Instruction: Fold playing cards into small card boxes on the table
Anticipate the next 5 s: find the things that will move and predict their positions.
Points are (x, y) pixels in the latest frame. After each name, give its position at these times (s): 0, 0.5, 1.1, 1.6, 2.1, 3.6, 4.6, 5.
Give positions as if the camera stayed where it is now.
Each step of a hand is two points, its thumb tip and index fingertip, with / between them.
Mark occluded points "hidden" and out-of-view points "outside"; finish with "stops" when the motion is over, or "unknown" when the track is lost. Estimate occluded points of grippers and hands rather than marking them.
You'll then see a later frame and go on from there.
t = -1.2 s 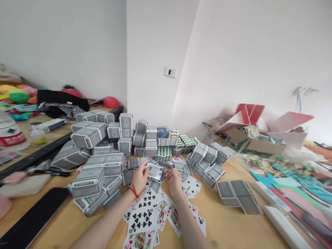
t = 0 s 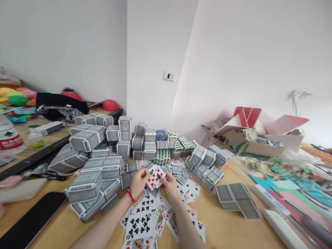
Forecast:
left hand: (151, 174)/(151, 173) (152, 174)/(150, 181) (155, 178)/(157, 177) (154, 177)/(151, 182) (149, 174)/(147, 181) (151, 176)/(154, 179) (151, 174)/(154, 175) (150, 175)/(154, 174)
right hand: (160, 176)/(161, 177) (162, 175)/(160, 177) (160, 177)/(160, 181) (158, 177)/(161, 183) (155, 180)/(158, 185) unknown

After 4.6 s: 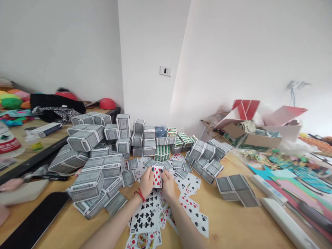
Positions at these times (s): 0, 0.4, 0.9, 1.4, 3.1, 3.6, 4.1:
pair of red-suit playing cards: (157, 177) (157, 177) (157, 178) (157, 184) (155, 171) (155, 180) (157, 174)
left hand: (152, 171)/(155, 171) (152, 171)/(155, 170) (152, 173)/(156, 171) (152, 175)/(155, 178) (151, 169)/(152, 170) (152, 171)/(154, 171) (153, 170)/(156, 169)

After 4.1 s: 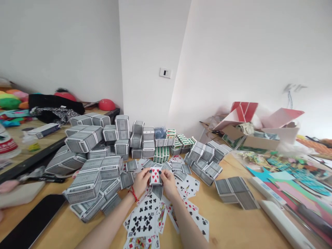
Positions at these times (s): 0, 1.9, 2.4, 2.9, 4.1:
pair of red-suit playing cards: (156, 176) (154, 182) (155, 180) (155, 177) (157, 175)
left hand: (151, 172)/(154, 171) (154, 174)/(152, 178) (153, 173)/(150, 179) (151, 173)/(155, 170) (153, 180)/(152, 182)

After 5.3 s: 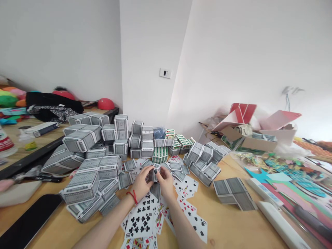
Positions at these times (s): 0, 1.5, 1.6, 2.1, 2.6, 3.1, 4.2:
left hand: (150, 181)/(155, 168) (152, 173)/(153, 175) (153, 173)/(154, 177) (152, 176)/(153, 177) (152, 179)/(152, 180) (157, 183)/(152, 181) (154, 182)/(156, 167)

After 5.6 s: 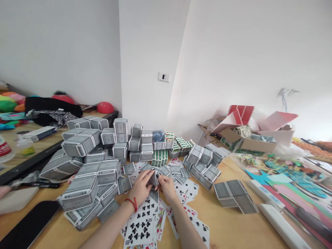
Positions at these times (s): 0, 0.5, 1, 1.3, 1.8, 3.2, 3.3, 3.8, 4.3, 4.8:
pair of red-suit playing cards: (154, 178) (155, 179) (154, 177) (153, 179) (152, 179) (152, 179) (152, 179) (153, 177) (155, 171) (155, 171)
left hand: (148, 185)/(155, 171) (149, 185)/(156, 172) (147, 183)/(155, 170) (149, 184)/(155, 171) (152, 181)/(151, 172) (148, 175)/(147, 182) (149, 175)/(147, 183) (150, 176)/(149, 186) (146, 180)/(145, 171) (147, 179)/(145, 169)
right hand: (158, 175)/(157, 183) (158, 175)/(158, 185) (158, 178)/(155, 181) (157, 178)/(156, 181) (153, 185)/(155, 184) (151, 183)/(153, 182) (153, 181)/(155, 182) (155, 178)/(156, 180) (160, 174)/(160, 174) (155, 180)/(154, 177)

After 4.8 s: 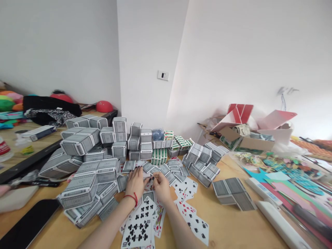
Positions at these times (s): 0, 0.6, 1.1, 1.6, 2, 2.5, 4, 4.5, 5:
low hearts playing card: hidden (157, 179) (158, 173) (155, 178) (157, 176) stops
red-suit playing card: hidden hidden hidden (146, 181) (154, 171) (150, 183) (150, 178) (154, 182) (151, 178)
left hand: (146, 177)/(145, 168) (153, 182)/(156, 175) (151, 179)/(151, 173) (142, 173)/(146, 168) (157, 185)/(162, 182) (151, 176)/(151, 169) (151, 177)/(149, 174) (154, 182)/(151, 174) (149, 175)/(149, 176)
right hand: (154, 179)/(153, 176) (158, 175)/(157, 172) (165, 174)/(168, 166) (163, 173)/(163, 169) (161, 173)/(160, 170) (153, 181)/(156, 173) (158, 175)/(159, 179) (162, 172)/(161, 180) (157, 174)/(157, 180)

